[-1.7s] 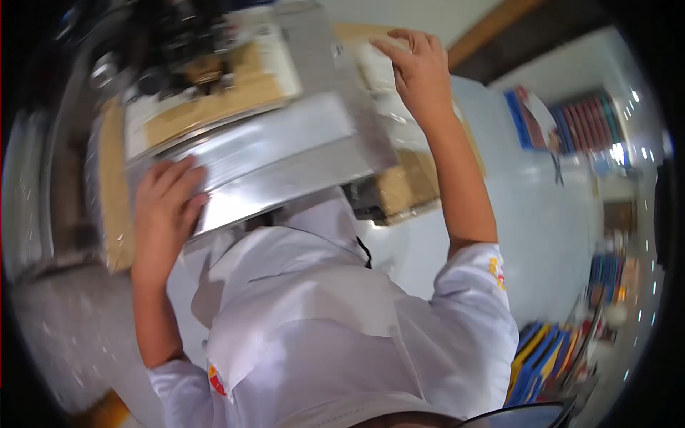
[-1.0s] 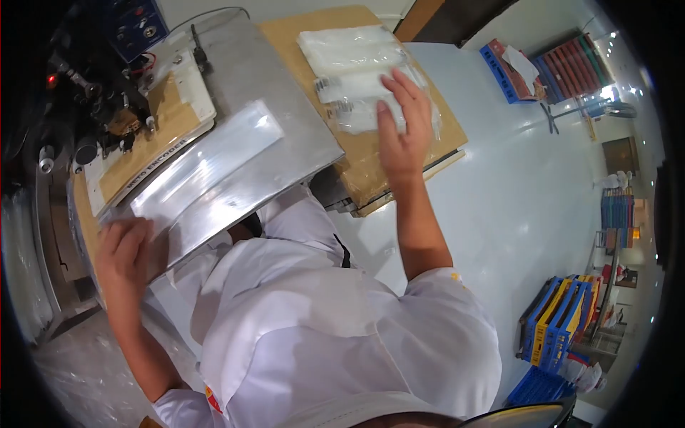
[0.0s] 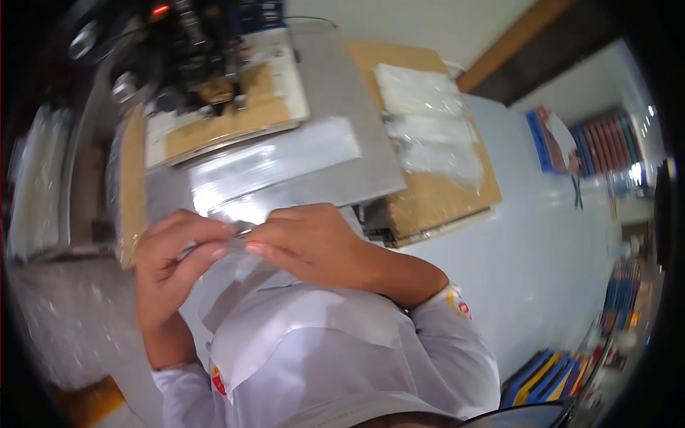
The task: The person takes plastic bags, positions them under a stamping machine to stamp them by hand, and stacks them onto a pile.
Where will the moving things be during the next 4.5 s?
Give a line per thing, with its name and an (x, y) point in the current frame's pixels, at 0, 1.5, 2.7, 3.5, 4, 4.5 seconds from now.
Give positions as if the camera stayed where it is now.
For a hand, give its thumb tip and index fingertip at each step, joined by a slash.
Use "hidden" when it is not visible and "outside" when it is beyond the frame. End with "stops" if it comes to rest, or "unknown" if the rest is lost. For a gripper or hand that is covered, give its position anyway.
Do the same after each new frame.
clear plastic bag: (240, 238) (234, 237) (236, 116) (433, 97) (442, 145) hidden
left hand: (226, 259)/(221, 217) (205, 242)/(201, 237) (213, 153)/(208, 131) (90, 226)/(83, 203) (63, 222)/(59, 205) (207, 220)/(205, 199)
right hand: (256, 251)/(253, 241) (260, 238)/(255, 225) (278, 110)/(251, 98) (456, 121)/(441, 97) (433, 143)/(438, 125) (279, 210)/(259, 192)

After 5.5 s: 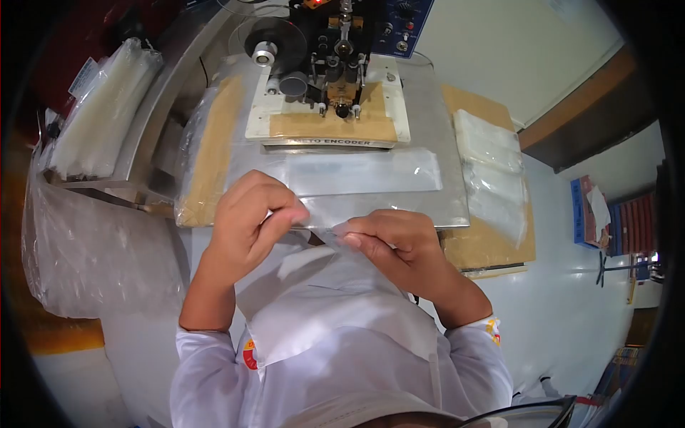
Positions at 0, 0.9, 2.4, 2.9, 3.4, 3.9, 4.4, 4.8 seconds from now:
clear plastic bag: (324, 223) (339, 206) (368, 116) (515, 147) (487, 207) hidden hidden hidden
bundle of stamped plastic bags: (498, 214) (498, 214) (498, 214) (498, 214) (498, 214) (498, 214) (504, 201) (511, 229)
left hand: (302, 216)/(300, 190) (318, 189)/(323, 188) (355, 240)/(378, 219) (353, 233)/(376, 223) (354, 229)/(369, 217) stops
right hand: (352, 240)/(342, 230) (369, 210)/(348, 190) (388, 121)/(367, 101) (529, 166)/(525, 142) (483, 219)/(490, 203) (509, 223)/(495, 226) (502, 199)/(500, 199) (511, 235)/(512, 237)

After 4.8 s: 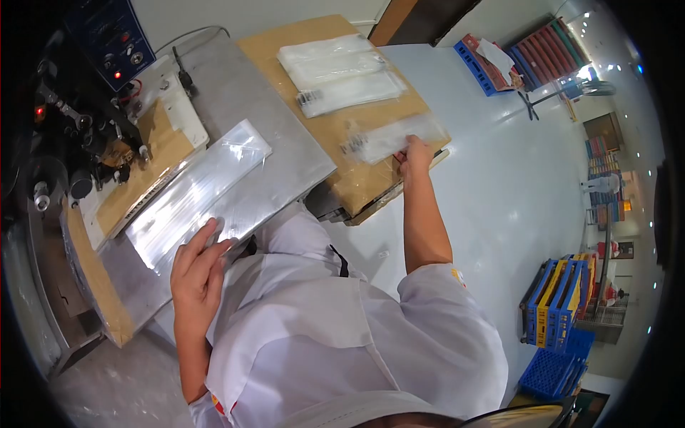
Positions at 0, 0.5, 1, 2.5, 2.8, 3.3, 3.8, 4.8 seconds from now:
bundle of stamped plastic bags: (393, 138) (352, 90) (343, 88) (346, 91) (345, 94) (341, 85) (339, 87) (327, 97)
left hand: (217, 263)/(225, 244) (217, 262)/(222, 244) (216, 262)/(221, 242) (212, 263)/(204, 229) (211, 263)/(205, 229) (210, 262)/(207, 231) (211, 262)/(207, 233) (148, 281)/(146, 262)
right hand: (408, 134)/(411, 134) (372, 81)/(373, 84) (370, 66)/(375, 77) (374, 71)/(375, 80) (361, 81)/(364, 83) (357, 61)/(366, 75) (352, 51)/(379, 76) (238, 212)/(243, 213)

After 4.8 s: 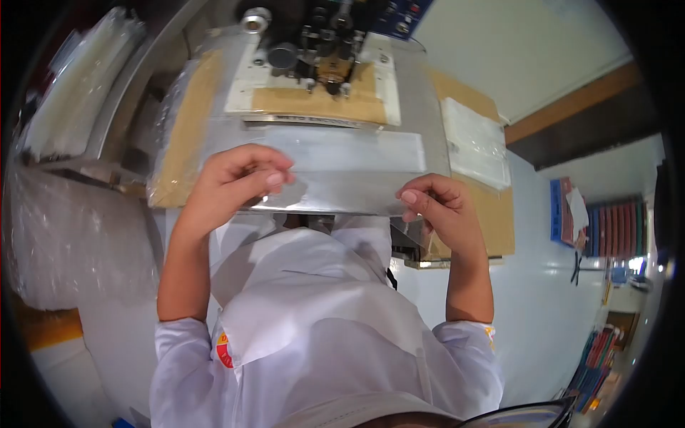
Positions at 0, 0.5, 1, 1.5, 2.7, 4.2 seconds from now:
clear plastic bag: (345, 190) (354, 215) (321, 216) (338, 214) (338, 107) hidden
left hand: (274, 178)/(283, 164) (335, 244)/(335, 239) (295, 202)/(294, 193) (316, 202)/(321, 193) (313, 125)/(316, 108) (291, 221)/(290, 204)
right hand: (404, 193)/(400, 196) (355, 210)/(354, 205) (352, 237)/(345, 231) (345, 224)/(358, 175) (377, 107)/(357, 85) (353, 218)/(340, 195)

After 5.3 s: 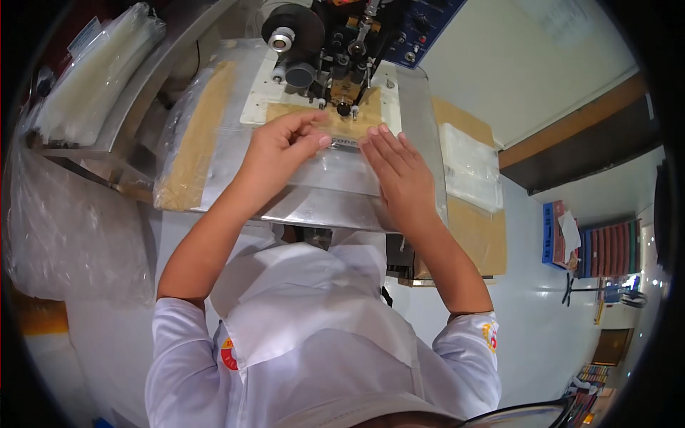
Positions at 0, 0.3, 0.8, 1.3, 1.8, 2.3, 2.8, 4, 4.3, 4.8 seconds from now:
clear plastic bag: (351, 139) (347, 130) (347, 124) (463, 151) (453, 223) (475, 213) hidden hidden hidden hidden
clear plastic bag: hidden hidden hidden hidden hidden (354, 204) (374, 253) (351, 164) (346, 144) (344, 122)
left hand: (322, 141)/(326, 125) (319, 155)/(327, 136) (327, 141)/(328, 120) (300, 196)/(307, 162) (295, 176)/(307, 163) (309, 191)/(326, 180) (357, 261)/(354, 257) (329, 163)/(325, 130) (322, 143)/(322, 128) (323, 141)/(327, 126)
right hand: (376, 169)/(361, 141) (380, 149)/(366, 123) (380, 129)/(364, 105) (474, 161)/(465, 135) (443, 230)/(450, 217) (461, 217)/(485, 192) (366, 228)/(361, 218) (373, 189)/(386, 158) (372, 167)/(360, 141) (380, 140)/(365, 116)

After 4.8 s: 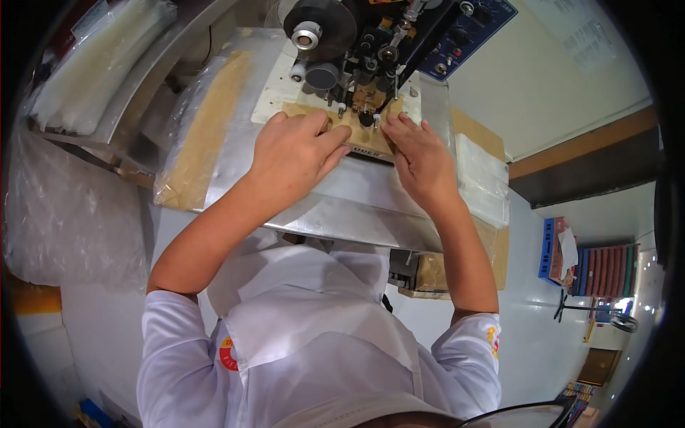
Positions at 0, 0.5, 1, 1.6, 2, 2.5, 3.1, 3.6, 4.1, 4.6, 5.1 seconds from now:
clear plastic bag: (367, 134) (369, 134) (490, 214) (500, 267) hidden hidden hidden hidden hidden hidden hidden
clear plastic bag: hidden hidden hidden (381, 219) (375, 246) (337, 224) (369, 199) (353, 143) (357, 135) (382, 134) (463, 234)
left hand: (341, 150)/(346, 135) (337, 157)/(342, 131) (305, 197)/(318, 171) (348, 229)/(365, 216) (356, 271)/(347, 257) (305, 196)/(300, 193) (343, 168)/(331, 174) (302, 135)/(304, 121) (282, 160)/(285, 138) (289, 183)/(293, 158) (301, 191)/(316, 173)
right hand: (400, 153)/(386, 126) (400, 146)/(385, 120) (494, 223)/(497, 204) (413, 241)/(424, 215) (374, 234)/(375, 228) (365, 238)/(362, 229) (371, 243)/(378, 216) (402, 178)/(393, 154) (408, 151)/(394, 126) (413, 148)/(400, 125) (463, 245)/(463, 231)

